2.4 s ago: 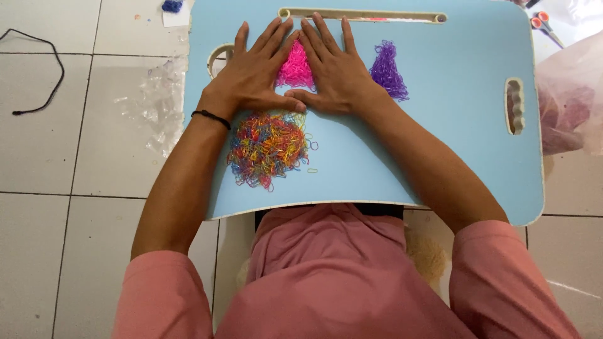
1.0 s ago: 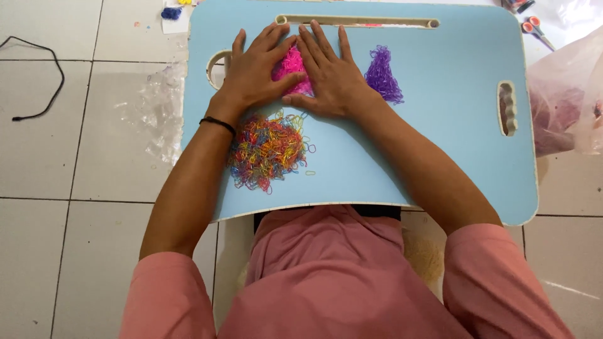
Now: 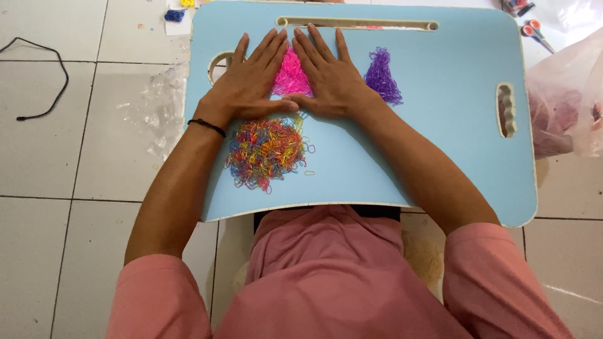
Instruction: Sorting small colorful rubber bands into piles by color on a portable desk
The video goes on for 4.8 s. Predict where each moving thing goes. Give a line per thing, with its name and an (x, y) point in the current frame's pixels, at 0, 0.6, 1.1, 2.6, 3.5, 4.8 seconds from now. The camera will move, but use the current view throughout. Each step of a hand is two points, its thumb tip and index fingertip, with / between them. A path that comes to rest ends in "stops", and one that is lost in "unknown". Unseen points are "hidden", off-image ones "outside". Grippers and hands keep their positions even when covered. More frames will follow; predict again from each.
left hand: (295, 112)/(287, 43) (298, 111)/(287, 43) (286, 79)/(286, 43) (279, 82)/(286, 44) (287, 94)/(288, 48) (279, 71)/(282, 45)
right hand: (286, 101)/(293, 41) (284, 92)/(294, 40) (290, 108)/(292, 47) (290, 90)/(292, 47) (285, 109)/(292, 48) (291, 86)/(295, 47)

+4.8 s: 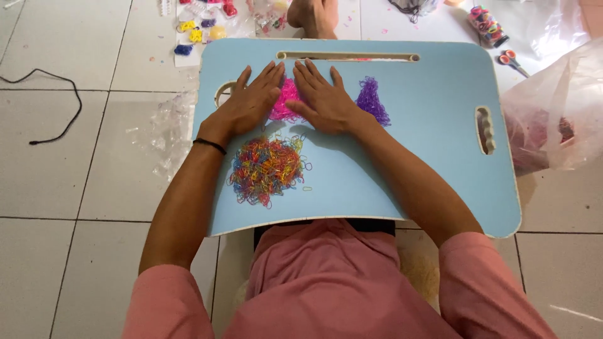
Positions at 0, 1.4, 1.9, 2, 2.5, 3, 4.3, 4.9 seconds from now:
pile of bright pink rubber bands: (286, 101) (289, 104) (289, 104) (289, 104) (291, 89) (298, 108) (297, 110) (287, 97)
left hand: (279, 91)/(282, 68) (289, 151)/(300, 135) (282, 148)/(294, 135) (286, 148)/(296, 136) (307, 111)/(318, 112) (293, 116)/(307, 117) (309, 126)/(320, 117) (267, 117)/(272, 96)
right hand: (290, 105)/(293, 70) (367, 121)/(380, 76) (397, 94)/(392, 91) (397, 94)/(394, 104) (392, 106)/(393, 97) (398, 103)/(398, 94) (404, 101)/(402, 92) (408, 98)/(405, 98)

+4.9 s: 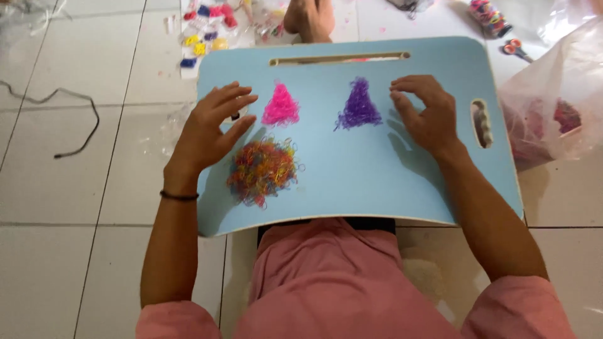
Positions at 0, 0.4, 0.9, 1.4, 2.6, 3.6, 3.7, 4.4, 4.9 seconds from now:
left hand: (255, 119)/(258, 99) (267, 177)/(240, 135) (259, 180)/(241, 139) (258, 183)/(238, 143) (284, 143)/(281, 141) (291, 141)/(290, 138) (289, 142)/(288, 140) (284, 149)/(279, 148) (285, 145)/(277, 146)
right hand: (395, 92)/(393, 92) (340, 138)/(337, 124) (267, 174)/(252, 132) (290, 165)/(278, 140) (294, 171)/(289, 155) (303, 162)/(302, 156) (305, 161)/(302, 155) (307, 163)/(297, 160) (312, 164)/(302, 161)

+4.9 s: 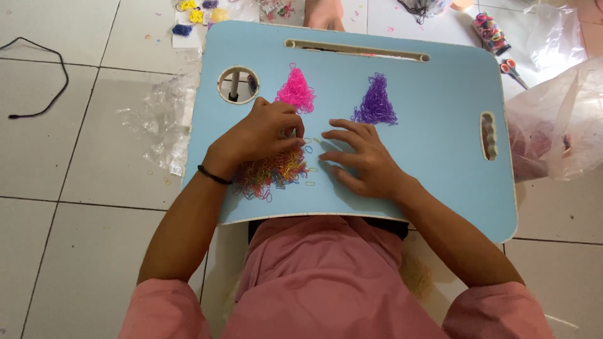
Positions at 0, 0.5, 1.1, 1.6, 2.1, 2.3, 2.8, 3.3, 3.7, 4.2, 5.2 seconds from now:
left hand: (301, 141)/(294, 141) (298, 146)/(295, 141) (305, 147)/(303, 144) (305, 146)/(303, 144) (307, 154)/(305, 150) (301, 147)/(300, 144) (301, 150)/(300, 146) (300, 152)/(300, 145) (303, 148)/(299, 145) (302, 153)/(303, 150) (301, 147)/(306, 144)
right hand: (331, 165)/(321, 161) (314, 174)/(305, 154) (324, 166)/(320, 156) (332, 159)/(334, 156) (321, 173)/(319, 167) (318, 178)/(310, 165) (318, 174)/(314, 163) (316, 173)/(311, 162) (321, 169)/(318, 163) (320, 165)/(317, 152) (322, 166)/(320, 158)

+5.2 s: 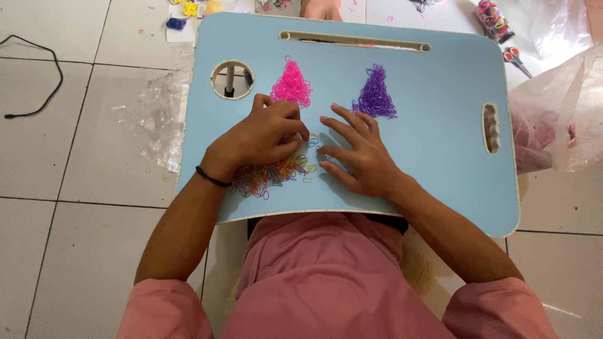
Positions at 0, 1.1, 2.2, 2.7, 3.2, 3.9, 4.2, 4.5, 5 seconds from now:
left hand: (297, 142)/(303, 139) (304, 145)/(298, 141) (300, 145)/(296, 140) (300, 150)/(298, 144) (299, 144)/(295, 141) (292, 151)/(290, 146) (288, 152)/(286, 148) (297, 144)/(293, 138) (301, 141)/(303, 136)

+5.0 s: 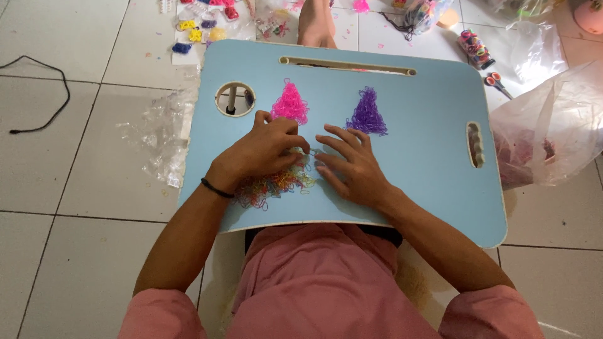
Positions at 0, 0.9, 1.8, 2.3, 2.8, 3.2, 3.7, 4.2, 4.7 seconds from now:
left hand: (299, 155)/(301, 151) (302, 142)/(300, 140) (290, 146)/(289, 143) (290, 147)/(287, 145) (291, 149)/(289, 144) (307, 153)/(307, 150) (313, 157)/(318, 151) (310, 150)/(310, 146) (290, 145)/(286, 144)
right hand: (316, 167)/(315, 158) (320, 163)/(316, 153) (310, 174)/(309, 163) (306, 182)/(303, 164) (310, 171)/(308, 160) (316, 162)/(315, 153) (322, 155)/(320, 156) (326, 150)/(325, 152) (323, 161)/(321, 155)

